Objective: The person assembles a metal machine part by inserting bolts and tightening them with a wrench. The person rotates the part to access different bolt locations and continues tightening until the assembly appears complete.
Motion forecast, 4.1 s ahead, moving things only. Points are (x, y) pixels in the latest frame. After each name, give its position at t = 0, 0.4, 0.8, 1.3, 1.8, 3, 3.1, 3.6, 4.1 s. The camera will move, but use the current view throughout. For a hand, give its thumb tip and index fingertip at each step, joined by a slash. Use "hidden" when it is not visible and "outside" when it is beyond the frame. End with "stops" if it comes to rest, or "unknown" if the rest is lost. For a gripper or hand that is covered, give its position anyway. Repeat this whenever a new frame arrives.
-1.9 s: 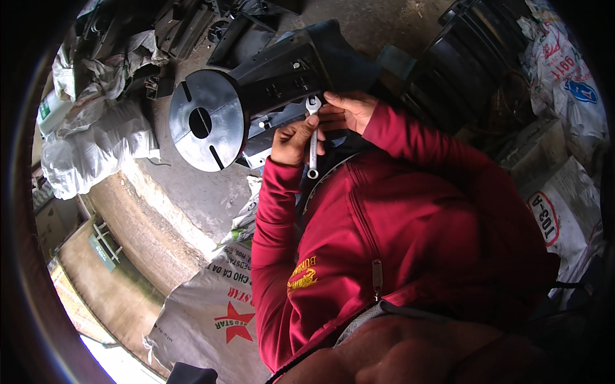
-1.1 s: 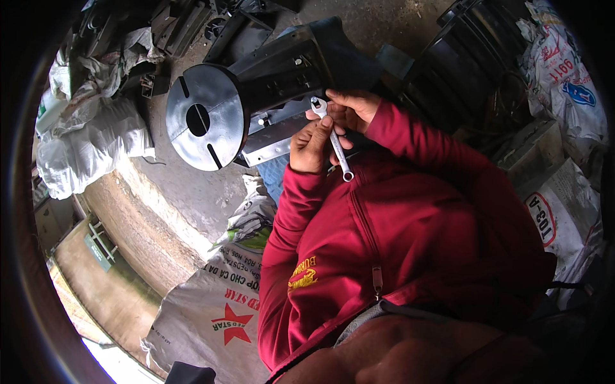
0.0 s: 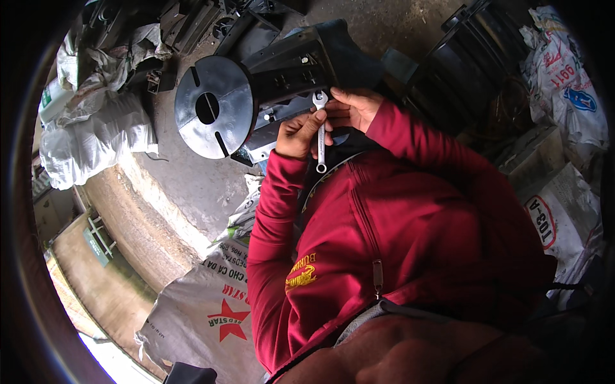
silver combination wrench: (321, 132) (311, 128) (344, 128) (346, 123) (324, 131) (317, 133) (327, 143) (356, 129) (363, 114)
left hand: (319, 112)/(328, 127) (313, 109)/(321, 126) (334, 112)/(347, 118) (327, 106)/(346, 111) (321, 109)/(332, 124) (320, 118)/(330, 131) (325, 124)/(337, 132) (341, 111)/(356, 116) (345, 101)/(363, 107)

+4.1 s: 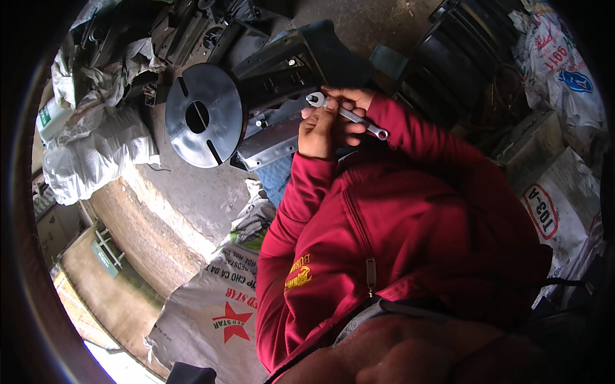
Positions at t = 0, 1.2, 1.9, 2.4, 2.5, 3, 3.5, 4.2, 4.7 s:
silver combination wrench: (348, 114) (308, 140) (350, 107) (334, 125) (329, 126) (357, 140) (213, 186) (230, 152) (227, 137)
black machine part with round flange: (253, 99) (260, 93) (264, 97) (264, 98) (263, 96) (259, 110) (271, 133) (302, 120) (301, 123)
left hand: (328, 103)/(347, 107) (310, 121)/(324, 132) (330, 96)/(354, 103) (325, 107)/(340, 121) (324, 108)/(337, 123) (355, 148)/(367, 141) (214, 195)/(208, 185) (225, 154)/(231, 147) (220, 143)/(222, 137)
right hand: (327, 87)/(319, 109) (334, 84)/(321, 97) (333, 83)/(313, 110) (335, 83)/(315, 107) (334, 83)/(316, 104) (310, 73)/(287, 56) (309, 117)/(270, 105) (266, 113)/(248, 116) (262, 117)/(245, 118)

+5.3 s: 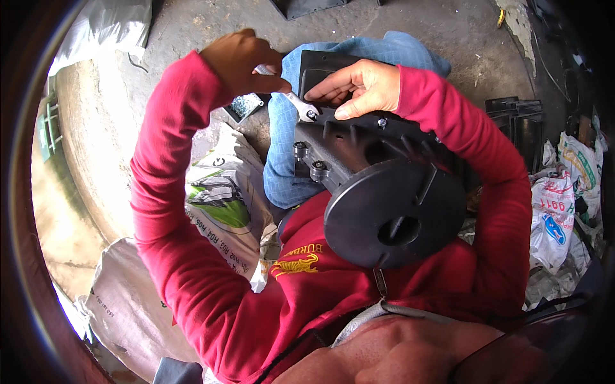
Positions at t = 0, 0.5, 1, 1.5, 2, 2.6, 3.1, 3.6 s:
silver combination wrench: (286, 92) (281, 66) (278, 120) (268, 97) (274, 95) (287, 61) (269, 104) (284, 86)
left hand: (284, 88)/(271, 74) (277, 66)/(269, 52) (277, 124)/(259, 119) (259, 93)/(242, 78) (213, 66)/(236, 68) outside/(278, 17) (202, 83)/(225, 87) (244, 28)/(263, 42)
right hand: (340, 118)/(311, 97) (341, 114)/(313, 93) (338, 116)/(311, 98) (319, 110)/(309, 101) (323, 113)/(308, 95) (332, 115)/(310, 93) (327, 120)/(304, 98) (326, 119)/(306, 101)

